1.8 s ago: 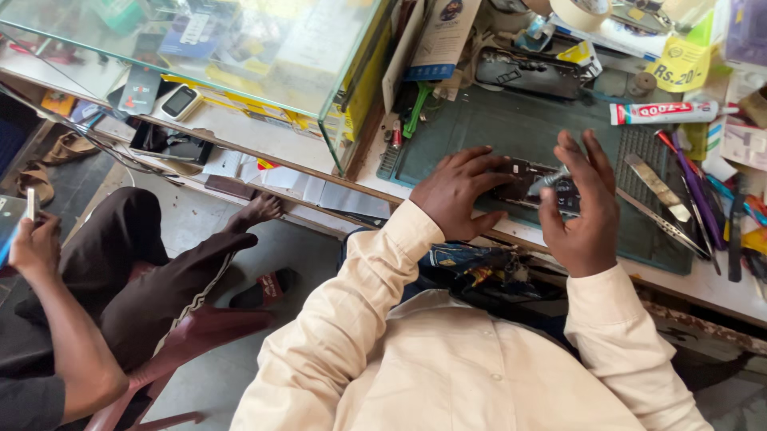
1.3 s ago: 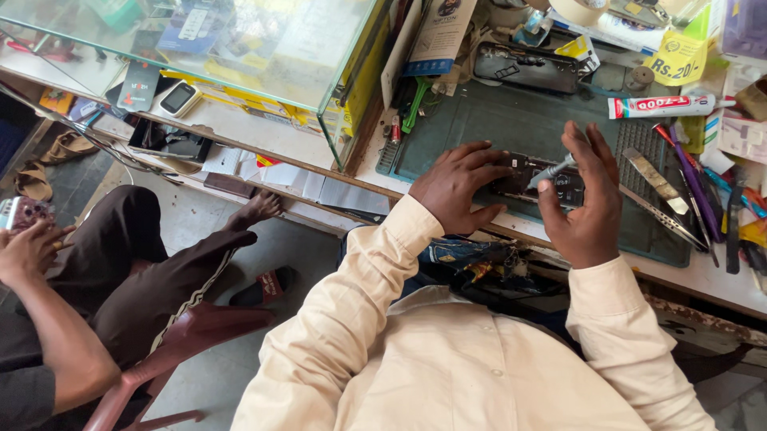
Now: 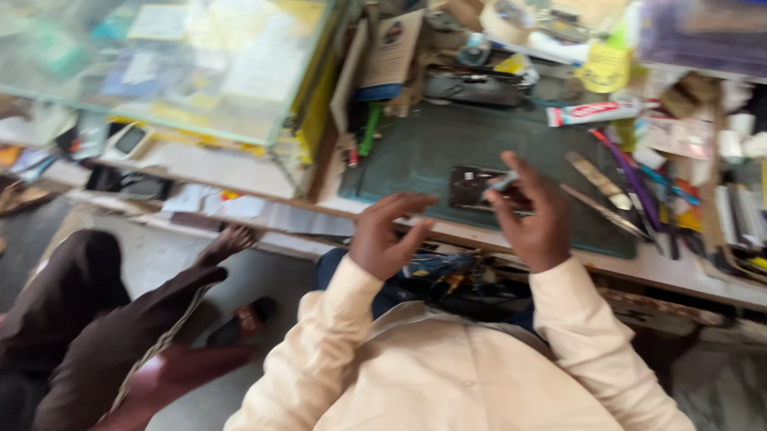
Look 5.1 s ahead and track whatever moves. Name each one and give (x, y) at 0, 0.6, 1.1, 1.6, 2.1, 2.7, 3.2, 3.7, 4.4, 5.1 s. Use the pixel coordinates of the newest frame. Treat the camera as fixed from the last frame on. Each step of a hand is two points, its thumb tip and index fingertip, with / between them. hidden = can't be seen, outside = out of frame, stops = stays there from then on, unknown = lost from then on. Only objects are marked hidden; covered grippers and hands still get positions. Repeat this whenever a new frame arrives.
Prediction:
small blue-grey precision screwdriver: (501, 183) (502, 183) (524, 179) (526, 179) (524, 179) (523, 184) (613, 140) (594, 129) (587, 169) (578, 164)
red phone frame: hidden hidden hidden (162, 273) (191, 299) (242, 301) (428, 211) (492, 183) (486, 182) (490, 174)
left hand: (431, 223)/(434, 199) (426, 230)/(429, 215) (397, 249)/(401, 236) (327, 306)/(300, 258) (241, 309)/(178, 269) (292, 308)/(252, 253) (470, 255)/(455, 181) (530, 230)/(526, 162) (525, 228)/(519, 157) (487, 213)/(490, 176)
right hand: (491, 194)/(508, 154) (494, 196)/(505, 148) (519, 187)/(553, 138) (519, 186)/(555, 148) (519, 191)/(550, 153) (515, 193)/(548, 156) (610, 141)/(630, 124) (590, 133)/(608, 110) (562, 177)/(567, 198) (545, 174)/(577, 201)

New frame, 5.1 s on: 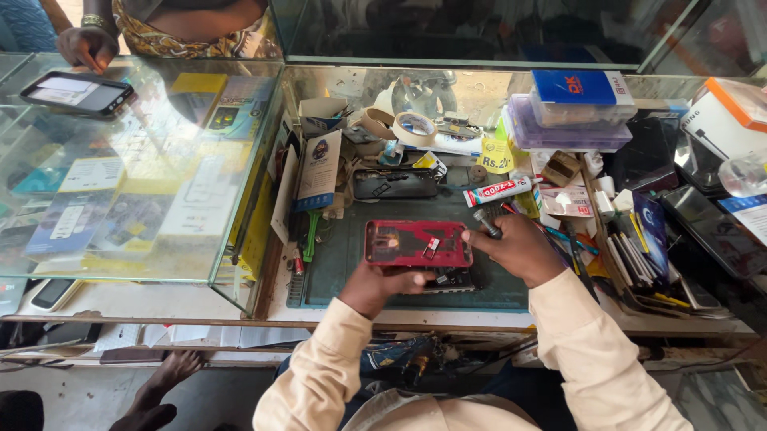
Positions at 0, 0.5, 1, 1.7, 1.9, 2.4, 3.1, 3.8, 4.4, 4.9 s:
small blue-grey precision screwdriver: (487, 224) (477, 213) (472, 216) (442, 218) (437, 223) (431, 229) (424, 227) stops
red phone frame: (418, 244) (421, 229) (425, 232) (421, 222) stops
left hand: (422, 279)/(421, 246) (384, 238)/(382, 220) (391, 233)/(386, 221) (410, 293)/(387, 253) stops
right hand: (463, 236)/(495, 253) (460, 223)/(473, 223) (460, 224)/(471, 219) (434, 232)/(440, 204) (429, 237)/(439, 196) (425, 242)/(428, 207) (425, 236)/(413, 203) (424, 232)/(415, 200) (425, 230)/(414, 203) (417, 241)/(415, 203)

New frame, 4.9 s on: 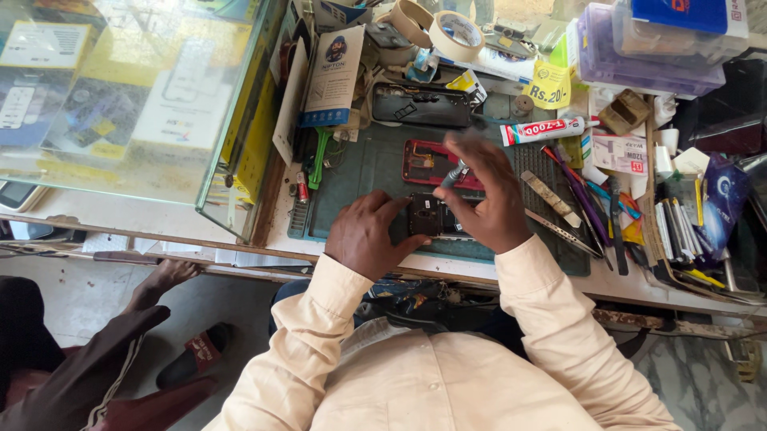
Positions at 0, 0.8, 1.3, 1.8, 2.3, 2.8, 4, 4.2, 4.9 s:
small blue-grey precision screwdriver: (452, 177) (531, 140) (530, 139) (441, 177) (439, 177) (431, 185) (433, 180) (437, 177) (445, 173)
right hand: (443, 191)/(452, 146) (517, 147)/(525, 136) (522, 135)/(531, 129) (427, 192)/(441, 151) (426, 192)/(437, 153) (422, 197)/(414, 162) (454, 191)/(426, 150) (436, 188)/(429, 146) (439, 190)/(439, 146)

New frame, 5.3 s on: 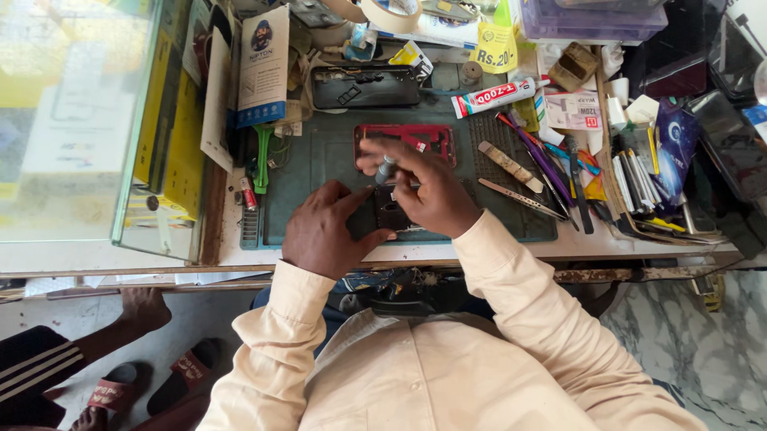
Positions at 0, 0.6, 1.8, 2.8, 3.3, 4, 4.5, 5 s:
small blue-grey precision screwdriver: (385, 171) (432, 130) (400, 191) (393, 198) (383, 208) (385, 194) stops
left hand: (389, 237)/(369, 190) (389, 237)/(367, 190) (363, 230)/(367, 198) stops
right hand: (397, 184)/(365, 141) (422, 143)/(444, 84) (391, 205)/(394, 162) (370, 216)/(391, 176) (380, 218)/(363, 185) (398, 200)/(370, 160) (408, 198)/(371, 165) (408, 200)/(373, 168)

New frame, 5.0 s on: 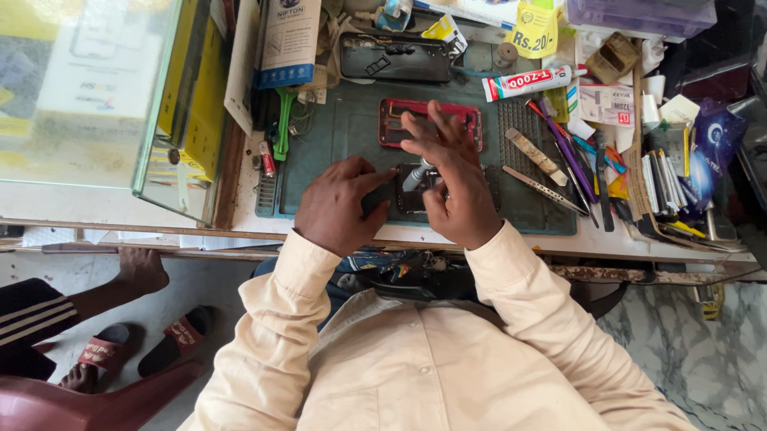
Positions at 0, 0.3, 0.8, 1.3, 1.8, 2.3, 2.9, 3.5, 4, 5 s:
small blue-grey precision screwdriver: (416, 176) (418, 174) (417, 173) (418, 173) (455, 149) (515, 97) (429, 180) (424, 186) (417, 196) (420, 188)
right hand: (434, 182)/(406, 143) (421, 180)/(411, 139) (418, 186)/(411, 142) (411, 190)/(416, 137) (444, 165)/(478, 98) (504, 97)/(525, 80) (417, 195)/(426, 146) (408, 200)/(419, 158) (398, 214)/(405, 166) (414, 202)/(414, 157)

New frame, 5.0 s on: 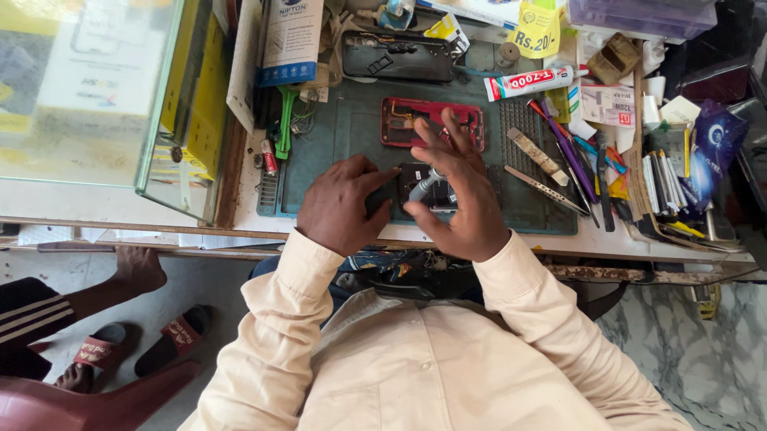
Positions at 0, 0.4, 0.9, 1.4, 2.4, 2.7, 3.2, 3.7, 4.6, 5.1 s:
small blue-grey precision screwdriver: (423, 187) (423, 187) (423, 188) (423, 189) (468, 154) (431, 179) (476, 139) (517, 93) (467, 138) (446, 162)
right hand: (417, 200)/(417, 156) (442, 195)/(415, 153) (440, 195)/(413, 154) (444, 196)/(413, 159) (461, 166)/(483, 106) (428, 194)/(431, 139) (465, 152)/(490, 95) (504, 99)/(517, 89) (453, 157)/(490, 95) (433, 178)/(444, 128)

